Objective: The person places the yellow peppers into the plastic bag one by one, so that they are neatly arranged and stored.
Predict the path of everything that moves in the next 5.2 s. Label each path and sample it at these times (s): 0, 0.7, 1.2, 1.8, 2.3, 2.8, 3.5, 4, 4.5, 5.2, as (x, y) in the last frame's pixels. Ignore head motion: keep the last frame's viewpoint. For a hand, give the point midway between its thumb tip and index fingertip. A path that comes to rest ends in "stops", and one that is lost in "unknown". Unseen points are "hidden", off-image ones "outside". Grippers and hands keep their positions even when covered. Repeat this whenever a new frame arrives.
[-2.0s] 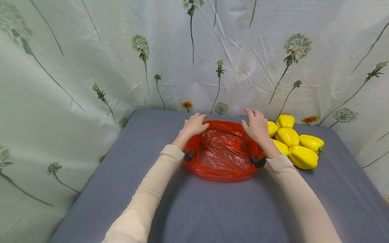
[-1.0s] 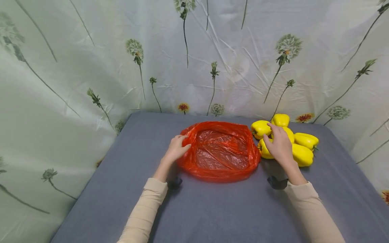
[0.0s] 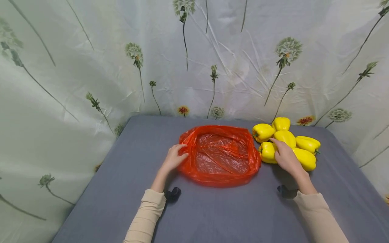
yellow bell pepper: (268, 153) (266, 157) (270, 160) (271, 154) (269, 149) (262, 147) (247, 143) (238, 142) (229, 140) (218, 140)
right hand: (273, 145) (266, 151) (270, 155) (273, 148) (272, 146) (265, 144) (250, 139) (240, 138) (230, 136) (219, 135)

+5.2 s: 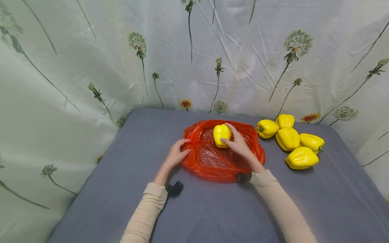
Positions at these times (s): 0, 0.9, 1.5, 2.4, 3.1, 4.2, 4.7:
yellow bell pepper: (222, 136) (216, 134) (211, 134) stops
right hand: (222, 131) (217, 132) (214, 132) (214, 134) (230, 139) (267, 143) (285, 146)

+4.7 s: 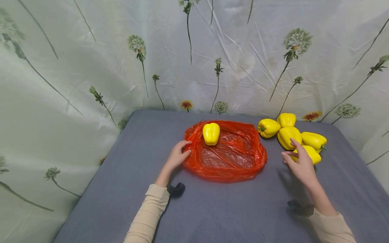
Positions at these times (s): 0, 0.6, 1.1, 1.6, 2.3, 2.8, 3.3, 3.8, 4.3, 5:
yellow bell pepper: (308, 155) (308, 155) (308, 155) (308, 155) (303, 157) (299, 156) (296, 156) (295, 156) (292, 153) (283, 147)
right hand: (286, 145) (309, 150) (320, 154) (324, 159) (316, 156) (310, 154) (306, 153) (303, 153) (300, 150) (291, 144)

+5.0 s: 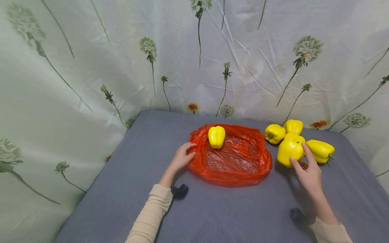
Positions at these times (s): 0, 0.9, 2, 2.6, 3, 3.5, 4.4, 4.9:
yellow bell pepper: (290, 153) (272, 144) (250, 142) (240, 140) (235, 139) stops
right hand: (298, 150) (278, 142) (256, 138) (244, 135) (238, 134) (240, 135) (240, 136) (247, 137)

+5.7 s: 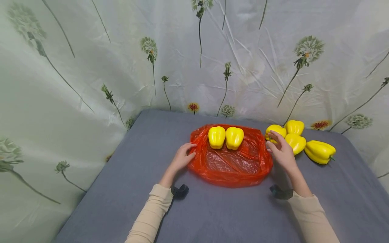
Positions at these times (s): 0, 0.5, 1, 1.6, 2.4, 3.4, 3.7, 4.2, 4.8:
right hand: (269, 136) (283, 133) (305, 135) (313, 140) (305, 140) (301, 143) (301, 144) (301, 143) (300, 140)

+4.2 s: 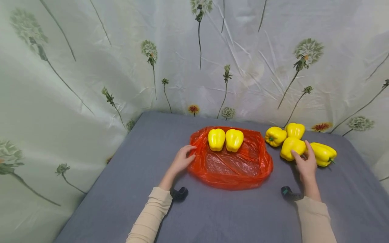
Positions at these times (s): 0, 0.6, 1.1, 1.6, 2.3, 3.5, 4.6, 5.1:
yellow bell pepper: (293, 148) (293, 146) (290, 144) (278, 141) (258, 142) (252, 146) stops
right hand: (301, 145) (300, 142) (298, 140) (286, 137) (265, 139) (254, 145) (257, 147) (260, 146)

